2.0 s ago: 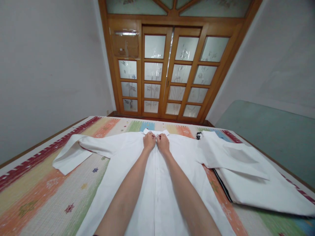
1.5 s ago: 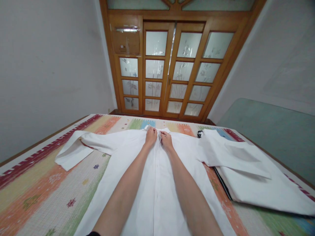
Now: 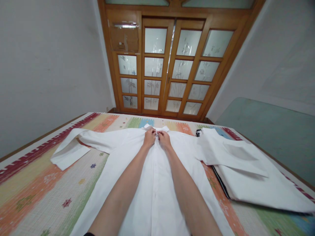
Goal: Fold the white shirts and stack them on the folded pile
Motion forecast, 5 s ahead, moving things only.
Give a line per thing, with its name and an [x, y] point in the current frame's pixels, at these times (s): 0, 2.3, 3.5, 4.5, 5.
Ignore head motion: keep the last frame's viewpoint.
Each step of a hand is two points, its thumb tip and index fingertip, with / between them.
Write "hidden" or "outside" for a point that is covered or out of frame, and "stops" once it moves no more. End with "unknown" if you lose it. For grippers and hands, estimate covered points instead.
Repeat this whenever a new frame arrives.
left hand: [154, 133]/[157, 133] [155, 131]/[154, 131] [154, 134]/[156, 132] [153, 139]/[155, 137] [152, 145]/[154, 141]

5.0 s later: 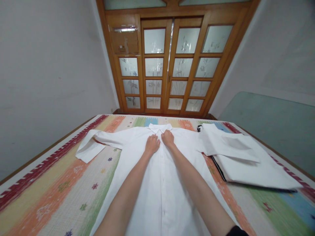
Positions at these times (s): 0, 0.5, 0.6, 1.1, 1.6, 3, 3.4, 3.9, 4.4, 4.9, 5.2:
left hand: [158, 140]/[159, 137] [155, 141]/[160, 140] [155, 141]/[160, 141] [158, 144]/[161, 143] [158, 145]/[160, 143] [159, 145]/[158, 143] [159, 145]/[160, 143] [159, 145]/[159, 144] [159, 145]/[161, 141] [158, 144]/[160, 145] [158, 144]/[161, 145]
right hand: [164, 133]/[165, 133] [161, 144]/[163, 144] [159, 145]/[163, 143] [162, 142]/[162, 144] [162, 145]/[162, 145] [163, 144]/[163, 145] [164, 142]/[162, 143] [164, 142]/[162, 145] [164, 142]/[161, 143] [163, 144]/[161, 144] [163, 144]/[161, 144]

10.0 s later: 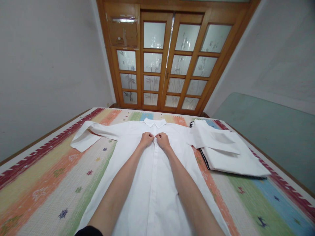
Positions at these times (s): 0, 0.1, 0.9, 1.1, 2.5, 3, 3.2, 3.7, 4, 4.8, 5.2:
white long-sleeved button-up shirt: [154, 167] [154, 167] [154, 168] [154, 167] [154, 167] [154, 167] [154, 167] [154, 167] [154, 168] [153, 177] [153, 177]
left hand: [153, 138]/[154, 139] [152, 138]/[154, 139] [153, 138]/[154, 139] [153, 138]/[154, 139] [153, 138]/[154, 140] [153, 137]/[154, 139] [153, 137]/[154, 138] [152, 137]/[152, 136] [149, 138]/[149, 134] [145, 139]/[143, 133] [155, 145]/[157, 140]
right hand: [158, 137]/[155, 138] [158, 137]/[155, 138] [156, 138]/[155, 138] [156, 137]/[155, 138] [156, 137]/[156, 138] [156, 136]/[156, 138] [157, 136]/[156, 137] [158, 137]/[156, 136] [155, 137]/[155, 137] [155, 197]/[152, 174] outside/[149, 212]

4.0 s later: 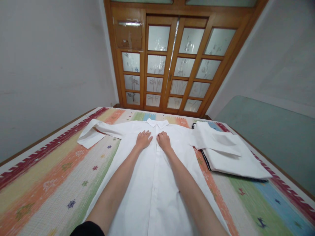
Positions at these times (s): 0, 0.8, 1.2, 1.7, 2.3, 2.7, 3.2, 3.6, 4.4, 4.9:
white long-sleeved button-up shirt: [156, 167] [155, 174] stops
left hand: [152, 137]/[152, 134] [148, 139]/[146, 133] [157, 144]/[159, 140] [151, 142]/[150, 136] [134, 138]/[130, 133] [133, 138]/[129, 134] [131, 139]/[129, 135] [134, 168]/[132, 157] [108, 174]/[106, 165] [104, 179]/[103, 177]
right hand: [158, 137]/[157, 137] [156, 193]/[154, 172] outside/[152, 206] outside [217, 215]/[222, 218] [221, 216]/[228, 225] [222, 214]/[224, 215] [201, 173]/[204, 166] [206, 182]/[209, 177] [211, 191]/[211, 184]

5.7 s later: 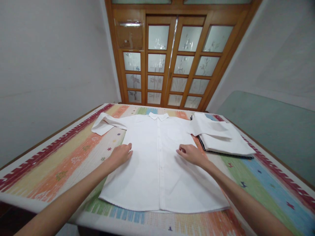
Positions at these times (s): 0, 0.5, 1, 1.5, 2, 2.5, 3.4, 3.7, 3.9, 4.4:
left hand: [130, 151]/[129, 150] [150, 137]/[152, 138] [156, 137]/[159, 138] stops
right hand: [178, 150]/[180, 153] [158, 136]/[161, 136] [161, 136]/[160, 139] [161, 136]/[161, 138] [161, 135]/[161, 137] [160, 135]/[160, 137] [161, 134]/[160, 136] [162, 134]/[159, 135] [161, 134]/[159, 136] [159, 136]/[160, 138]

